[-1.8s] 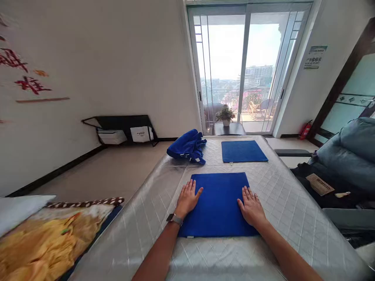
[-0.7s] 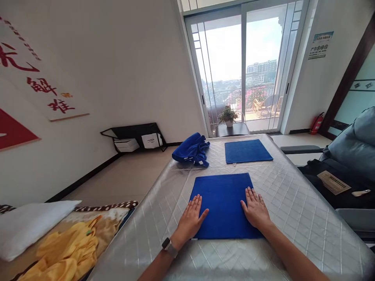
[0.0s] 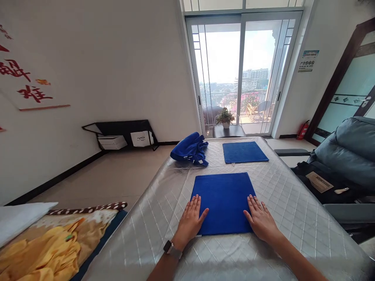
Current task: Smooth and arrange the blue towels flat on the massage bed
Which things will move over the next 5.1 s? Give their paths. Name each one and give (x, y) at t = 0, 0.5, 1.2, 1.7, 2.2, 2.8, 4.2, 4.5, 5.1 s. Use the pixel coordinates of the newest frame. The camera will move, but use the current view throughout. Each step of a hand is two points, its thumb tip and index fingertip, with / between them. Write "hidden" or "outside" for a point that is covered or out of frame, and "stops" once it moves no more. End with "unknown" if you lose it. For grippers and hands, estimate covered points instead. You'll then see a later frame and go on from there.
left hand: (207, 212)/(202, 197) (218, 215)/(214, 198) (224, 221)/(220, 202) (208, 224)/(199, 206) (208, 218)/(198, 203) (248, 192)/(242, 182) (205, 184)/(197, 179) (218, 189)/(211, 180) (248, 181)/(245, 174)
right hand: (244, 212)/(247, 199) (246, 215)/(249, 201) (247, 217)/(249, 202) (247, 218)/(248, 204) (241, 188)/(244, 180) (243, 191)/(244, 182) (240, 181)/(242, 173) (240, 180)/(242, 173) (243, 183)/(242, 174)

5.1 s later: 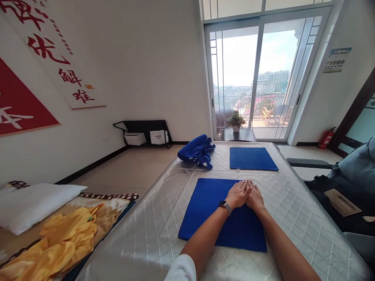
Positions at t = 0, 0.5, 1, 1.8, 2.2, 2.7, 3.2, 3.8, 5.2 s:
left hand: (250, 191)/(248, 183) (215, 185)/(210, 179) (207, 185)/(201, 178) (207, 185)/(201, 179) (207, 185)/(201, 178) (226, 189)/(223, 180) (241, 198)/(238, 188) (209, 193)/(206, 184) (207, 193)/(203, 184)

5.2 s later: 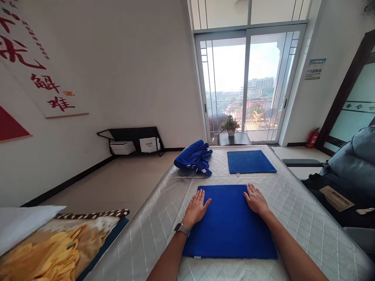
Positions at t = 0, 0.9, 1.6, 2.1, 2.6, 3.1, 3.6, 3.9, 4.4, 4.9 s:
left hand: (210, 200)/(204, 191) (257, 195)/(255, 187) (237, 196)/(233, 187) (213, 194)/(208, 186) (207, 192)/(203, 185) (207, 192)/(202, 185) (207, 192)/(202, 185) (207, 192)/(202, 185) (232, 198)/(229, 190) (252, 205)/(247, 194)
right hand: (245, 193)/(247, 185) (248, 196)/(247, 186) (246, 193)/(248, 185) (246, 193)/(248, 185) (245, 193)/(247, 185) (245, 194)/(247, 185) (248, 197)/(250, 188) (246, 203)/(250, 193) (247, 203)/(250, 193) (250, 204)/(249, 194)

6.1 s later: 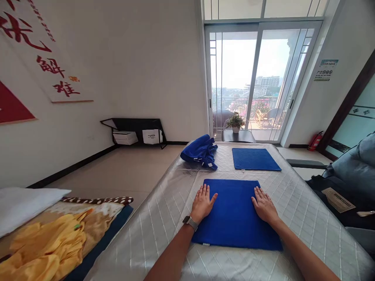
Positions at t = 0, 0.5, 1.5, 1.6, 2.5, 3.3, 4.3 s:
left hand: (217, 195)/(209, 186) (216, 195)/(209, 186) (266, 211)/(261, 197) (258, 210)/(253, 196) (212, 202)/(205, 191) (218, 204)/(211, 193) (257, 227)/(254, 208)
right hand: (253, 199)/(255, 189) (255, 207)/(256, 196) stops

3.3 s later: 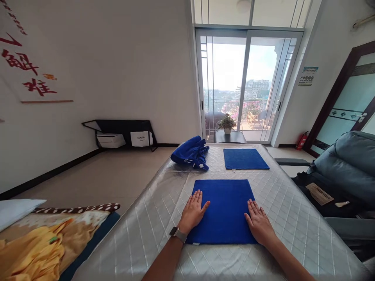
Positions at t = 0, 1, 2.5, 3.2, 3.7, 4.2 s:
left hand: (209, 203)/(202, 192) (245, 222)/(243, 204) (203, 222)/(198, 205) (262, 240)/(255, 214) (213, 229)/(204, 210) (205, 228)/(194, 211)
right hand: (245, 214)/(248, 202) (246, 215)/(247, 202) (247, 231)/(250, 216) (250, 234)/(249, 217) (248, 232)/(251, 215) (248, 232)/(252, 215)

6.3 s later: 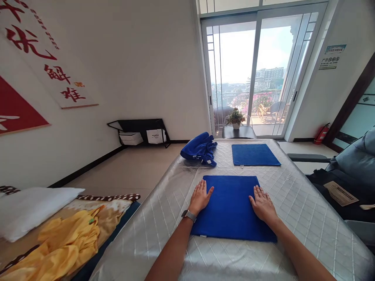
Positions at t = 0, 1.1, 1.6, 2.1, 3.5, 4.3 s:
left hand: (213, 189)/(206, 181) (213, 190)/(205, 182) (214, 189)/(204, 182) (257, 189)/(253, 180) (214, 183)/(209, 177) (213, 183)/(208, 177)

